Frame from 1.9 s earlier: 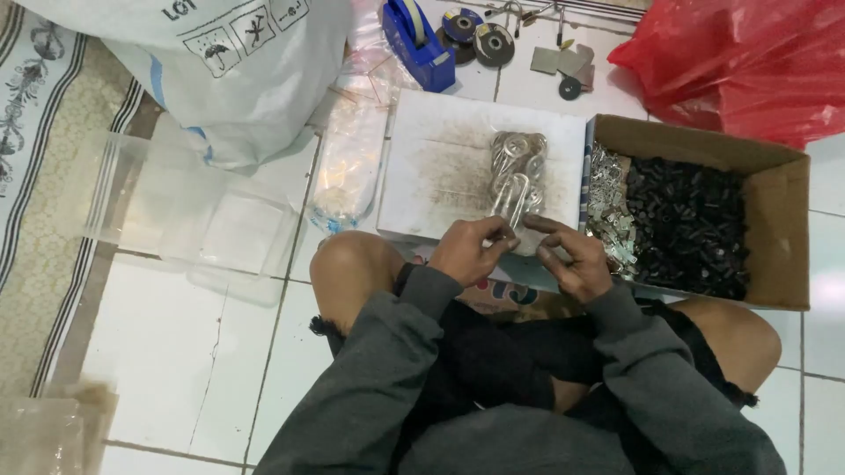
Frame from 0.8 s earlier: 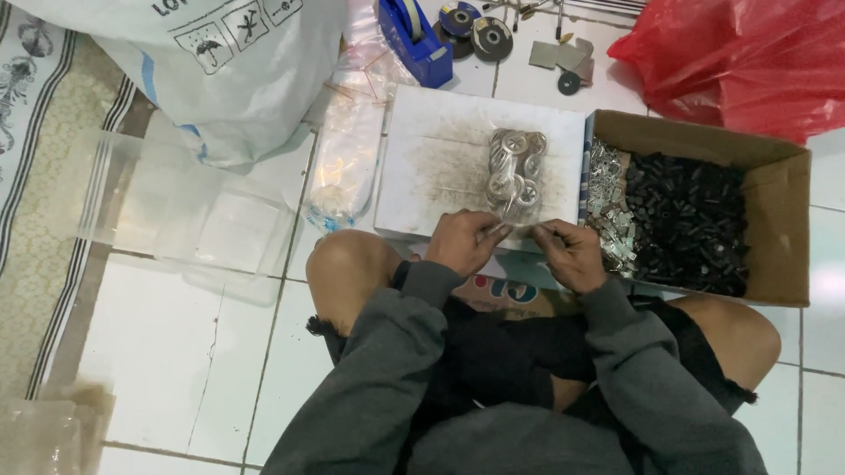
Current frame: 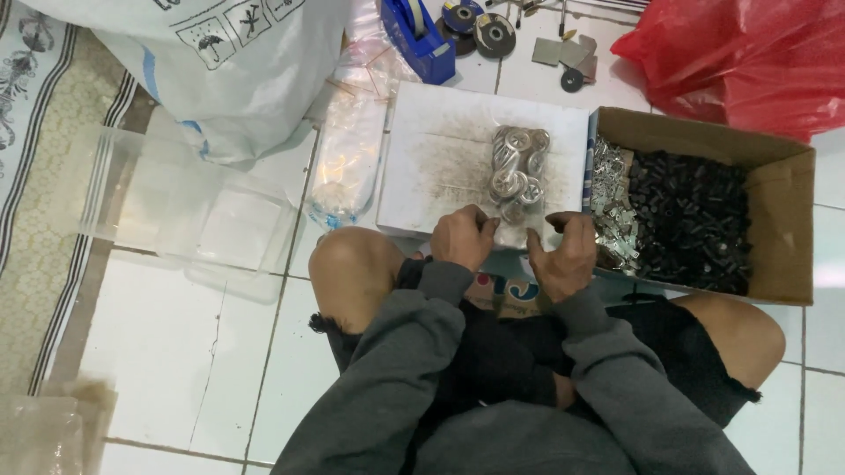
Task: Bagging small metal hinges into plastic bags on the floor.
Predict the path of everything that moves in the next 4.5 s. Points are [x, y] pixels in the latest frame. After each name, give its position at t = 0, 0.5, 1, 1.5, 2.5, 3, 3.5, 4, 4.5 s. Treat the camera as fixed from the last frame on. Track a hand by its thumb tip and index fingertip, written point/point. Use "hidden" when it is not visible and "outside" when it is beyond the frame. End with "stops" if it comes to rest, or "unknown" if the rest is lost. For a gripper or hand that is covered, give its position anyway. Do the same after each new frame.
clear plastic bag of round metal parts: [518, 178] [520, 179] [520, 172] [521, 165] [555, 119] [518, 167] [541, 146] [523, 161] [527, 160]
left hand: [488, 222]/[482, 226] [485, 219]/[481, 223] [503, 215]/[511, 214] [508, 176]/[508, 171] [550, 93]/[550, 82] [501, 171]/[496, 175] [543, 94]/[542, 95] [514, 103]/[521, 110] [519, 104]/[526, 114]
right hand: [535, 228]/[550, 218] [520, 247]/[512, 235] [537, 225]/[529, 222] [544, 181]/[550, 179] [569, 121]/[583, 101] [546, 179]/[539, 182] [585, 98]/[582, 108] [536, 147]/[542, 124] [558, 154]/[547, 150]

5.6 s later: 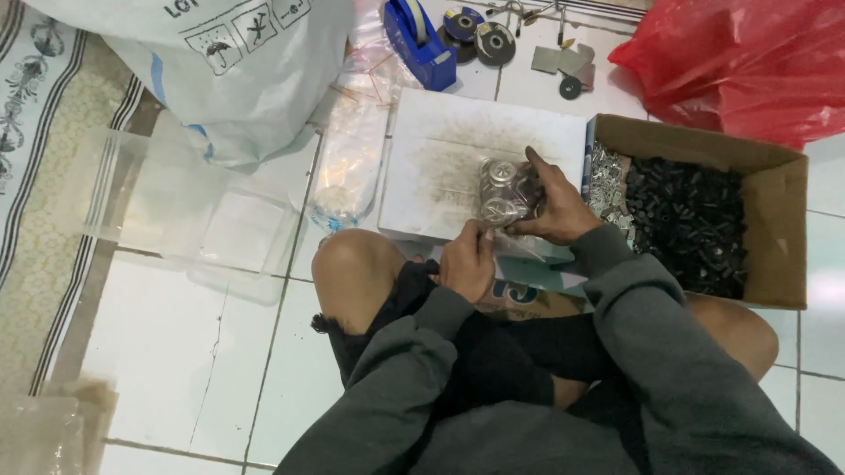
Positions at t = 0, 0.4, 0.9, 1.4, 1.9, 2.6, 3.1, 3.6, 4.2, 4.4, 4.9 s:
clear plastic bag of round metal parts: [508, 193] [507, 198] [505, 199] [510, 186] [511, 178] stops
left hand: [483, 231]/[487, 235] [510, 267]/[501, 253] [492, 248]/[495, 254] [496, 233]/[498, 233] [501, 218]/[497, 202] [499, 192]/[490, 201] [508, 217]/[483, 199] [500, 207]/[488, 196] [498, 210]/[485, 206] [499, 207]/[490, 193] [496, 211]/[486, 206]
right hand: [508, 228]/[530, 145] [507, 243]/[516, 175] [500, 238]/[521, 169] [521, 262]/[533, 204] [534, 211]/[535, 206] [528, 209]/[531, 197] [529, 211]/[531, 207] [527, 214]/[530, 201] [527, 223]/[533, 200] [529, 213]/[535, 185] [537, 218]/[540, 206]

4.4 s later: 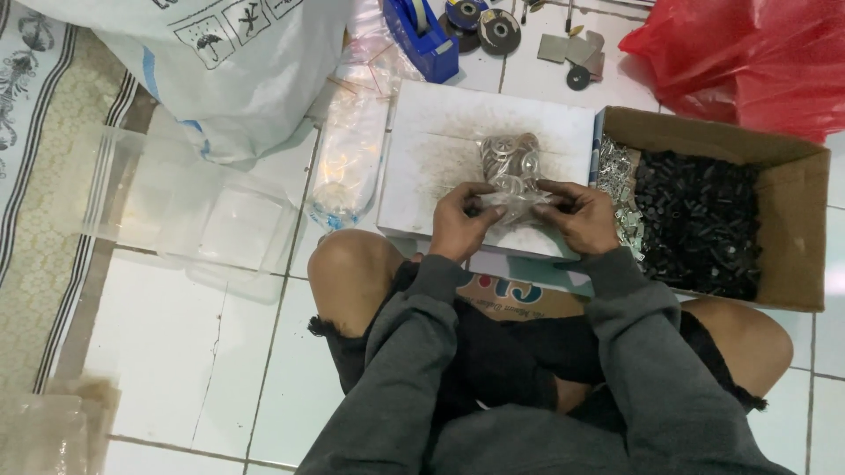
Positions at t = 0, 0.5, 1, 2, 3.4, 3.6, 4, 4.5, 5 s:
clear plastic bag of round metal parts: [510, 175] [509, 175] [511, 182] [512, 181] [517, 174] [527, 171] [513, 194] [512, 197] [507, 199]
left hand: [502, 207]/[492, 193] [499, 211]/[488, 205] [485, 200]/[483, 200] [486, 191]/[480, 194] [507, 193]/[508, 189] [512, 154]/[512, 155] [501, 172]/[481, 154] [519, 192]/[462, 149] [505, 185]/[463, 165]
right hand: [533, 212]/[539, 184] [541, 217]/[544, 205] [534, 203]/[536, 204] [540, 186]/[543, 195] [530, 204]/[521, 185] [542, 173]/[537, 159] [542, 156]/[537, 151] [528, 172]/[527, 164] [552, 173]/[567, 154]

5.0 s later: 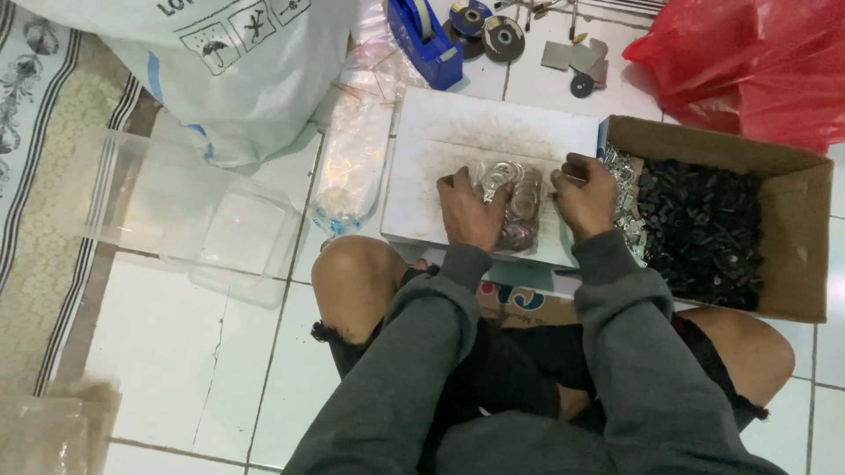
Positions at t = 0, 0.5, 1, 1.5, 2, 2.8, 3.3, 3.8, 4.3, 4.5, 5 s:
clear plastic bag of round metal parts: [510, 203] [505, 201] [508, 199] [507, 188] [503, 183] [502, 187] [500, 189] [487, 196] [502, 194] stops
left hand: [508, 188]/[465, 169] [521, 229]/[470, 178] [505, 213]/[471, 202] [495, 201]/[463, 187] [500, 212]/[483, 173] [477, 201]/[479, 179] [477, 199]/[480, 177] [474, 177]/[467, 176] [459, 87]/[457, 83] [456, 85]/[454, 77] [457, 86]/[452, 74]
right hand: [554, 176]/[569, 158] [524, 230]/[550, 185] [518, 221]/[554, 190] [504, 219]/[555, 191] [501, 211]/[521, 165] [485, 227]/[503, 172] [483, 216]/[499, 170] [486, 192]/[494, 167] [471, 67]/[479, 54] [456, 38]/[466, 44] [451, 31]/[454, 42]

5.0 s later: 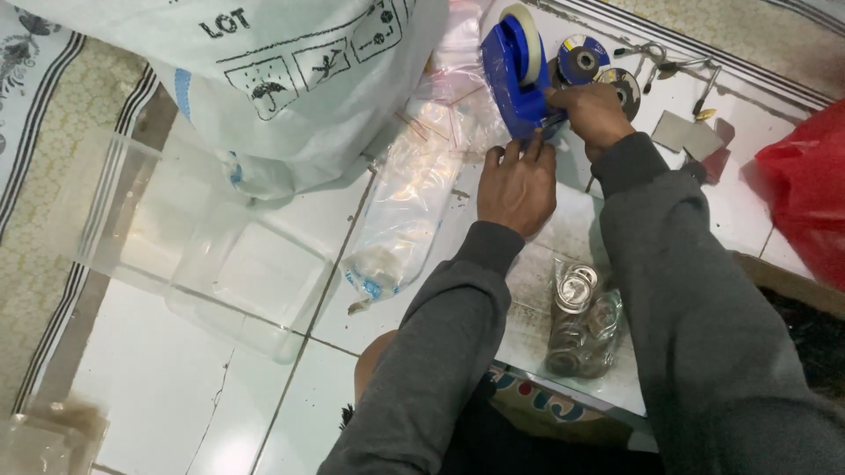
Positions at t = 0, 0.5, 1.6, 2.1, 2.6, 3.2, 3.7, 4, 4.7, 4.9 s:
clear plastic bag of round metal parts: [584, 321] [584, 321] [584, 321] [582, 329] [584, 344] [618, 335] [611, 335] stops
left hand: [547, 169]/[543, 149] [544, 164]/[545, 150] [541, 164]/[543, 151] [579, 297]/[567, 258] [567, 315]/[567, 279] [595, 334]/[611, 334] [589, 354]/[581, 328] [572, 338]/[566, 327] [580, 337]/[566, 329] [585, 337]/[572, 331]
right hand: [551, 93]/[549, 101] [554, 125]/[561, 136] [587, 133]/[595, 141] [604, 282]/[616, 239] [610, 309]/[617, 267] [631, 343]/[642, 350] [615, 346]/[658, 320] [616, 340]/[652, 310] [627, 341]/[642, 328] [605, 359]/[612, 344]

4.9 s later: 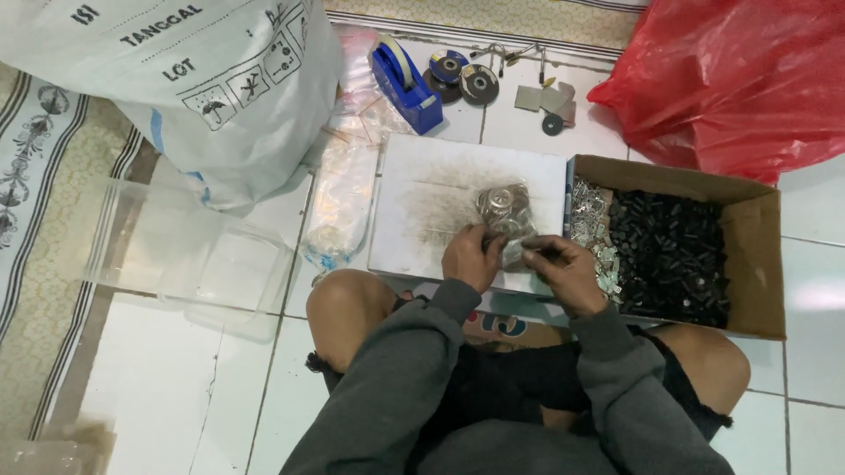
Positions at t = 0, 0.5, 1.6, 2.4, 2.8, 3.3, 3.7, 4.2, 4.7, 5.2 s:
left hand: [502, 240]/[493, 241] [523, 225]/[511, 218] [519, 233]/[520, 235] [497, 227]/[479, 191] [498, 251]/[501, 242] [497, 240]/[496, 237] stops
right hand: [525, 257]/[529, 245] [524, 260]/[524, 249] [514, 266]/[525, 228] [532, 246]/[531, 247] [534, 251]/[552, 239] [536, 237]/[559, 217] [537, 260]/[547, 253] [523, 254]/[538, 244] [516, 236]/[526, 226] [517, 238]/[518, 219]

